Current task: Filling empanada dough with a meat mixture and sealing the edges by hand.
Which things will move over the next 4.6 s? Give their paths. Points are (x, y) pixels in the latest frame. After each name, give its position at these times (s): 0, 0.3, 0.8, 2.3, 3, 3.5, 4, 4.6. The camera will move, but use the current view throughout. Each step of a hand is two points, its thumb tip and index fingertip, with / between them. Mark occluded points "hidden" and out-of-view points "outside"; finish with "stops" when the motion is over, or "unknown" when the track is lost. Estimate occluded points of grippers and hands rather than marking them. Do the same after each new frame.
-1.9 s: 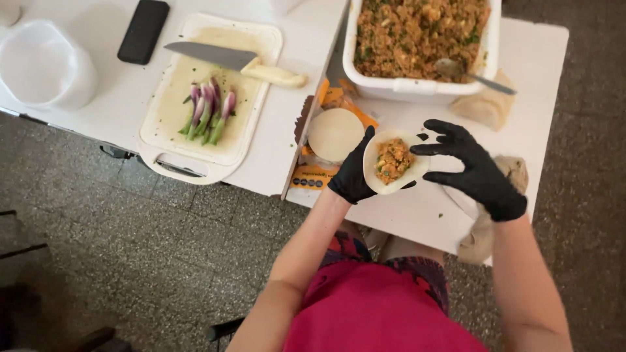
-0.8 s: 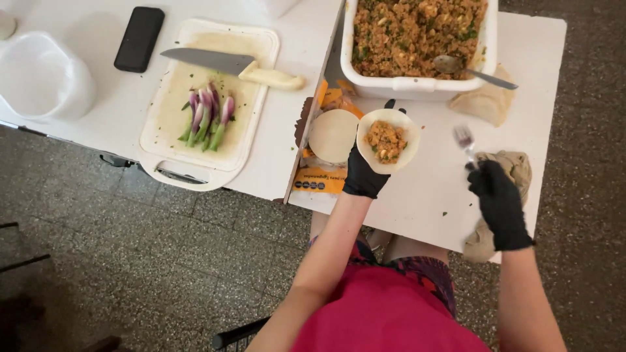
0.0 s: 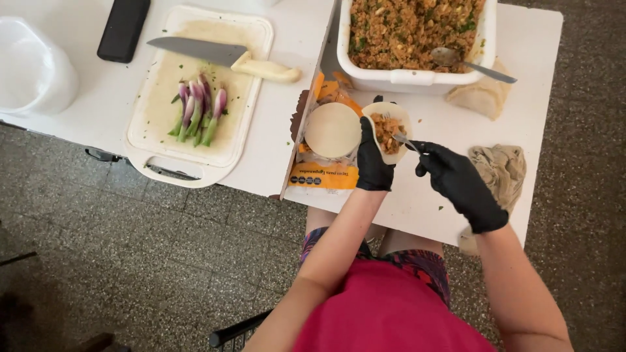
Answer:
filled empanada dough round: (387, 132) (392, 128) (391, 157) (421, 190) (406, 204) (409, 186) (428, 200) (447, 197)
metal fork: (423, 154) (465, 73) (452, 131) hidden (382, 188) stops
left hand: (363, 106)/(386, 112) (372, 102)/(401, 109) (380, 130)/(414, 142) (432, 221)/(415, 155) (421, 223)/(425, 186) (427, 204)/(425, 166) (449, 224)/(442, 178) (421, 204)/(415, 193)
right hand: (423, 161)/(416, 147) (464, 92)/(461, 71) (454, 147)/(450, 133) (439, 196)/(459, 193) (446, 244)/(411, 189) (437, 211)/(428, 178) (453, 194)/(460, 192) (474, 197)/(476, 193)

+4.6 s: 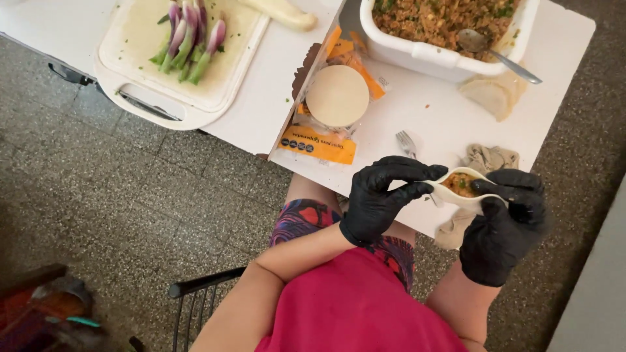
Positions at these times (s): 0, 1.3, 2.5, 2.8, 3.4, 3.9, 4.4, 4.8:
filled empanada dough round: (460, 188) (438, 199) (426, 185) (427, 201) (433, 194) (433, 193) (416, 180) (392, 183)
metal fork: (419, 166) (419, 166) (419, 166) (419, 166) (419, 166) (419, 166) (419, 166) (457, 153)
left hand: (431, 190)/(429, 177) (426, 193)/(430, 184) (423, 195)/(410, 171) (422, 212)/(402, 195) (406, 201)/(391, 191) (421, 215)/(432, 168) (423, 192)/(432, 155) (394, 193)/(412, 164)
right hand: (488, 193)/(488, 189) (448, 196)/(459, 197) (434, 186)/(469, 167) (427, 198)/(453, 168) (446, 186)/(478, 159) (418, 206)/(440, 167) (429, 177)/(453, 156) (460, 172)/(463, 162)

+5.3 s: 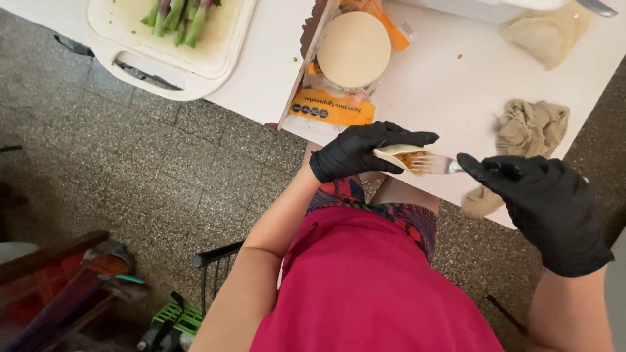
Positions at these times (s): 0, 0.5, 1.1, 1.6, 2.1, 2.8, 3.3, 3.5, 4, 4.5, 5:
filled empanada dough round: (405, 158) (412, 157) (408, 161) (410, 160) (408, 134) (422, 133) (434, 132) (430, 138) (432, 137) (441, 149) (431, 141)
metal fork: (479, 167) (471, 166) (471, 171) (473, 170) (487, 123) stops
left hand: (403, 172)/(430, 138) (413, 173)/(435, 138) (410, 170)/(435, 145) (412, 172)/(436, 140) (420, 157)/(424, 98) (433, 149)/(435, 96) (433, 124)/(432, 112) (437, 132)/(437, 120) (444, 152)/(434, 73) (437, 143)/(436, 138) (433, 167)/(439, 112)
right hand: (532, 176)/(466, 155) (488, 181)/(449, 149) (495, 187)/(457, 157) (482, 183)/(448, 155) (461, 140)/(466, 120) (426, 137)/(444, 134) (435, 130)/(471, 114) (436, 133)/(471, 118) (428, 127)/(462, 123) (446, 136)/(464, 119) (438, 154)/(480, 105)

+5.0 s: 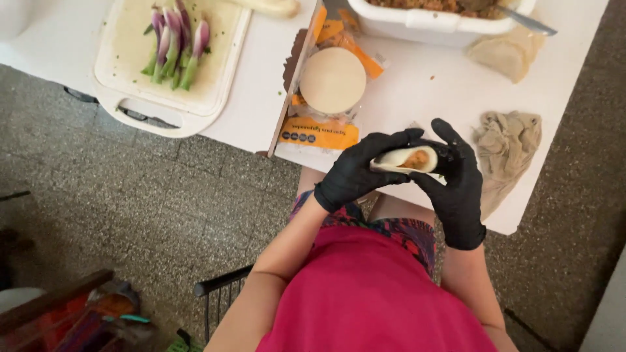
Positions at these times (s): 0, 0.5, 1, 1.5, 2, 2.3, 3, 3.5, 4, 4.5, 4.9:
filled empanada dough round: (405, 159) (394, 174) (390, 178) (388, 170) (385, 167) (383, 167) (391, 171) (390, 176) (391, 171) stops
left hand: (410, 182)/(408, 133) (400, 190)/(403, 149) (397, 194)/(401, 163) (393, 185)/(394, 152) (394, 180)/(393, 154) (392, 177)/(390, 149) (395, 176)/(393, 157) (397, 172)/(395, 159) (393, 169)/(391, 159) stops
right hand: (413, 171)/(443, 124) (407, 171)/(412, 151) (408, 183)/(413, 136) (400, 185)/(413, 149) (398, 177)/(404, 165) (400, 182)/(403, 166) (401, 173)/(432, 137) (399, 171)/(425, 153) (399, 171)/(431, 146) (402, 174)/(434, 154) (401, 170)/(434, 151)

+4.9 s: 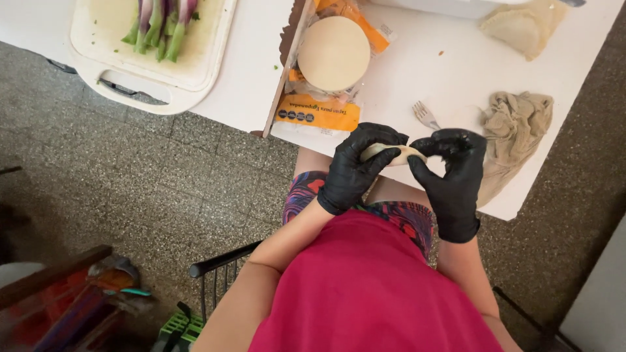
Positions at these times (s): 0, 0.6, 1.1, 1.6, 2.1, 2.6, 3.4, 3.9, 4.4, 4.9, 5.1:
filled empanada dough round: (394, 154) (393, 153) (388, 151) (390, 153) (392, 139) (397, 161) (398, 161) (403, 170) (385, 175) (384, 162) (377, 161)
metal fork: (440, 130) (440, 130) (440, 130) (440, 130) (440, 130) (440, 130) (440, 130) (440, 130) (454, 135) (588, 145) outside
left hand: (398, 149)/(395, 141) (400, 150)/(398, 141) (399, 146)/(396, 137) (400, 146)/(398, 137) (389, 153)/(393, 137) (399, 180)/(399, 150) (400, 171)/(401, 161) (403, 188)/(396, 157) (395, 189)/(383, 169) (392, 169)/(385, 153) (383, 169)/(382, 150)
right hand: (407, 153)/(443, 134) (406, 152)/(444, 131) (405, 158)/(413, 158) (402, 160)/(411, 150) (427, 142)/(424, 152) (416, 165)/(422, 155) (412, 169)/(425, 162) (417, 166)/(418, 160) (419, 119)/(421, 116) (532, 152)/(533, 150) (570, 172)/(577, 152)

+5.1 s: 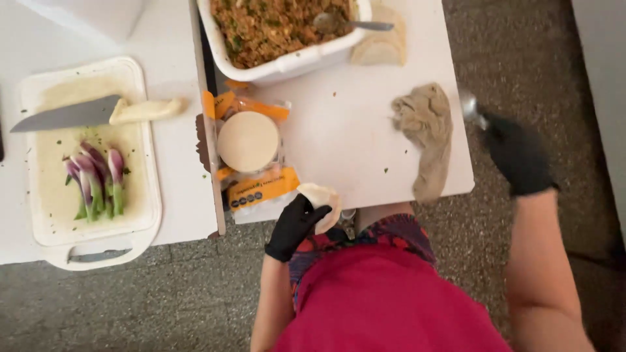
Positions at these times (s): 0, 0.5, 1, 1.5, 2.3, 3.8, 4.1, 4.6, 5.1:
filled empanada dough round: (322, 205) (323, 186) (322, 161) (317, 157) (314, 148) (323, 148) (322, 149) (327, 137) (327, 136)
metal fork: (484, 122) (473, 130) (390, 188) (363, 159) (375, 169) (373, 177) (370, 184) (379, 181) (372, 168)
left hand: (328, 209)/(322, 193) (331, 185)/(322, 168) (337, 158)/(318, 143) (318, 149)/(309, 135) (322, 146)/(309, 132) (334, 150)/(323, 132) (335, 145)/(312, 129) (335, 143)/(322, 120) (338, 143)/(323, 122)
right hand: (480, 134)/(474, 116) (481, 142)/(472, 138) (367, 187)/(354, 174) (339, 172)/(343, 147) (364, 178)/(342, 156) (357, 185)/(346, 168) (355, 183)/(347, 170) (356, 174)/(345, 159) (354, 170)/(343, 153)

